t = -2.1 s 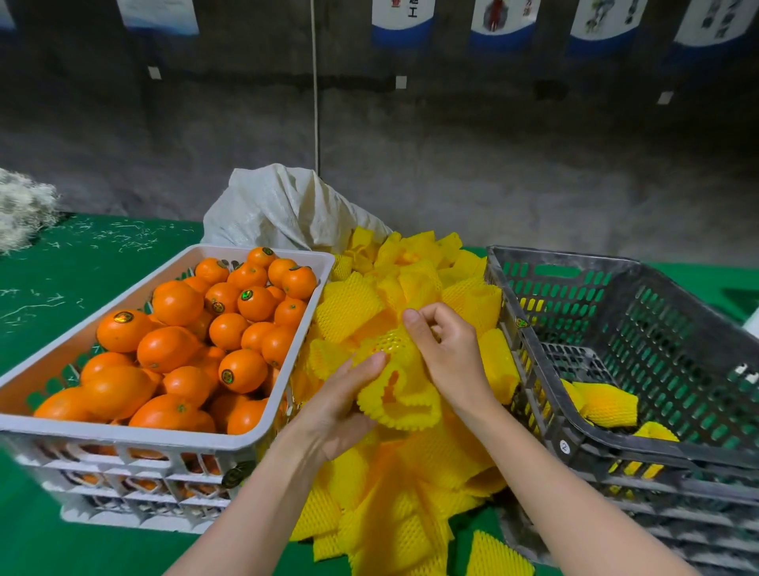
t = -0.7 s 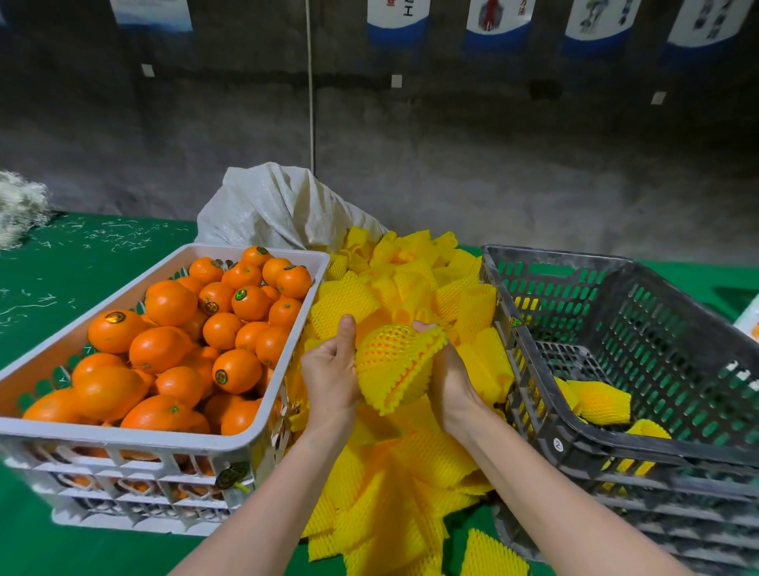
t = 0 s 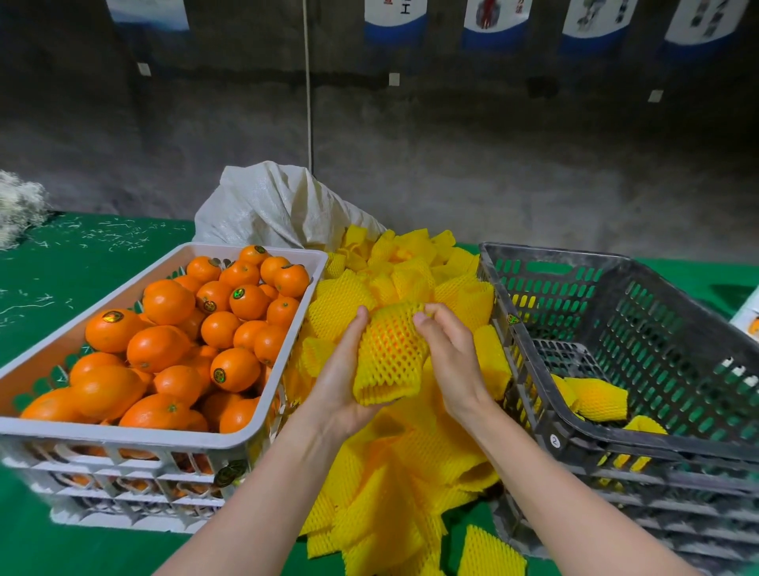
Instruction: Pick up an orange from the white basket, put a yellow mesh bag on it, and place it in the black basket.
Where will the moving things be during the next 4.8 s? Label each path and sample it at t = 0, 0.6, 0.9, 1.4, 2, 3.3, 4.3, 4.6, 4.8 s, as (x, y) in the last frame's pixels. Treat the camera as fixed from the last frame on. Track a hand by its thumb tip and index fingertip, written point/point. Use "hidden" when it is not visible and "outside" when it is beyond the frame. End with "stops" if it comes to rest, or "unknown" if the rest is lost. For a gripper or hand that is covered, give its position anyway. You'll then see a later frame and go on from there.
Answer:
orange: (390, 353) (396, 361) (385, 346) (520, 269) (528, 365) hidden hidden hidden hidden
yellow mesh sleeve: (390, 354) (398, 369) (385, 350) (517, 272) (532, 369) hidden hidden hidden hidden
yellow mesh sleeve: hidden hidden hidden hidden hidden (396, 319) (393, 370) (397, 372) (390, 370)
left hand: (371, 309)/(411, 326) (388, 317)/(400, 327) (358, 298)/(380, 311) (461, 306)/(471, 302) (531, 355)/(516, 331) (383, 333)/(363, 290) (385, 362)/(393, 358) (390, 360)/(395, 367) (387, 355)/(380, 356)
right hand: (409, 311)/(407, 331) (414, 309)/(410, 315) (372, 356)/(381, 310) (494, 273)/(523, 241) (560, 406)/(539, 357) (423, 318)/(419, 295) (396, 359)/(389, 335) (397, 364)/(392, 334) (398, 368)/(390, 335)

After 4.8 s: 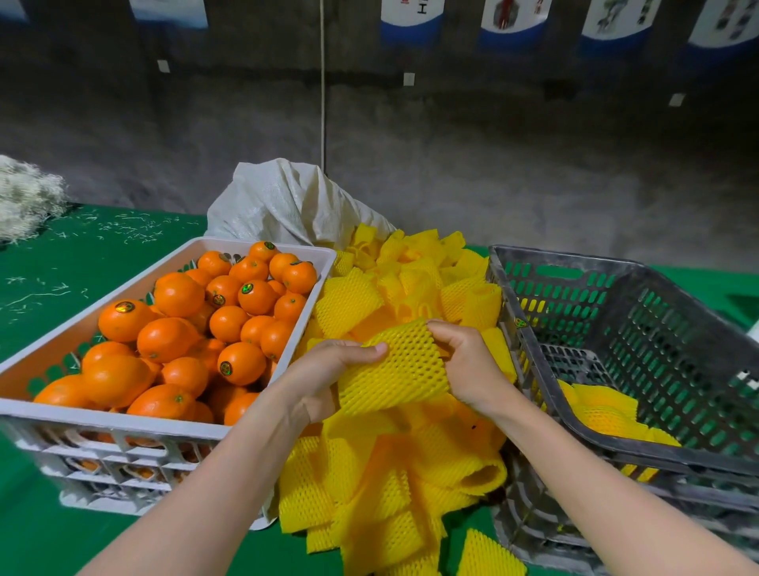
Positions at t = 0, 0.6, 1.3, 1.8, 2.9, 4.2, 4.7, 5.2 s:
yellow mesh sleeve: (394, 369) (361, 370) (321, 370) (227, 360) (294, 374) (317, 375) (431, 402) (401, 377)
small dark fruit sticker: hidden hidden (372, 331) (261, 465) hidden hidden hidden hidden
orange: hidden hidden hidden hidden hidden (276, 311) (389, 364) (404, 359)
left hand: (391, 354)/(384, 355) (353, 356)/(362, 369) (311, 361)/(322, 357) (212, 349)/(208, 345) (286, 363)/(291, 354) (272, 293)/(298, 287) (394, 369)/(405, 351) (382, 334)/(414, 348)
right hand: (402, 368)/(395, 335) (370, 361)/(362, 339) (375, 328)/(378, 328) (267, 461)/(276, 445) (305, 333)/(317, 326) (324, 339)/(324, 329) (416, 364)/(413, 358) (408, 362)/(412, 368)

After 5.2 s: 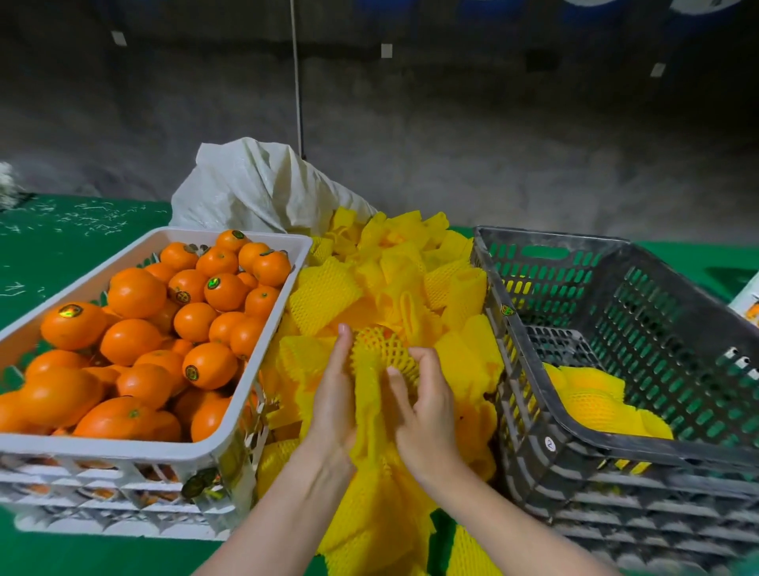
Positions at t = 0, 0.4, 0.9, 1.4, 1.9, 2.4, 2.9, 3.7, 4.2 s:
yellow mesh sleeve: (379, 380) (398, 376) (392, 354) (396, 359) (390, 364) (496, 275) (577, 343) (554, 339) (531, 335)
orange: (382, 360) (383, 370) (389, 354) (398, 363) (389, 366) (501, 273) (580, 346) (554, 341) (530, 336)
left hand: (358, 331)/(393, 347) (367, 325)/(395, 333) (348, 313)/(346, 357) (359, 314)/(372, 347) (395, 327)/(408, 338) (440, 258)/(446, 261) (556, 331)/(560, 330) (408, 289)/(416, 281) (280, 327)/(282, 314)
right hand: (386, 364)/(391, 370) (406, 313)/(407, 345) (414, 313)/(391, 317) (407, 326)/(387, 329) (407, 317)/(417, 304) (456, 279)/(486, 244) (556, 354)/(548, 323) (471, 284)/(464, 275) (355, 365)/(356, 365)

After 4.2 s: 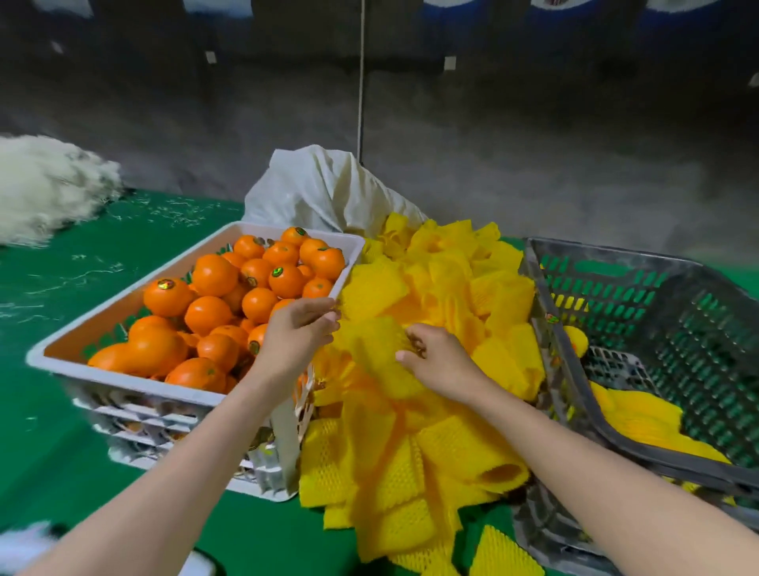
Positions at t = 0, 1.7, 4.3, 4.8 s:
yellow mesh sleeve: (387, 354) (369, 345) (432, 367) (437, 367)
orange: (261, 341) (275, 292) (426, 362) (438, 365)
left hand: (334, 311)/(336, 299) (281, 297)/(286, 284) (413, 310)/(408, 343) (410, 303)/(415, 336)
right hand: (397, 354)/(398, 354) (379, 303)/(379, 300) unknown

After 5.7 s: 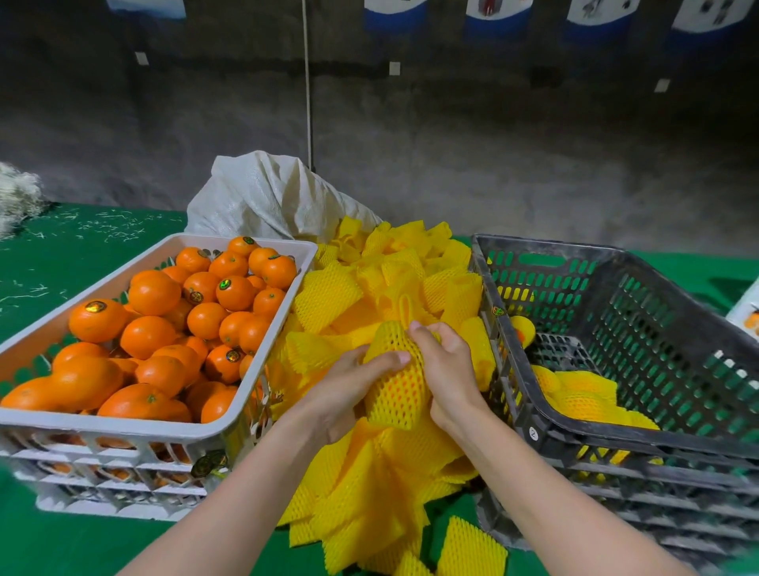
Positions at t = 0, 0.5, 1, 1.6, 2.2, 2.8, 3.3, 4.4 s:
yellow mesh sleeve: (395, 378) (405, 329) (548, 279) (537, 355) (567, 334) stops
orange: (396, 380) (408, 334) (553, 274) (538, 356) (567, 335) stops
yellow mesh sleeve: hidden hidden hidden hidden hidden (372, 369) (315, 370) (268, 377)
left hand: (410, 355)/(412, 352) (366, 280)/(406, 305) (530, 299)/(532, 287) (533, 328)/(544, 329) (412, 307)/(426, 299) (309, 348)/(310, 333) (311, 357)/(294, 362) (190, 325)/(186, 335)
right hand: (408, 320)/(411, 334) (387, 361)/(407, 301) (545, 290)/(563, 252) (551, 372)/(523, 330) (459, 281)/(452, 265) (378, 380)/(380, 348) (318, 351)/(316, 305) (283, 327)/(259, 328)

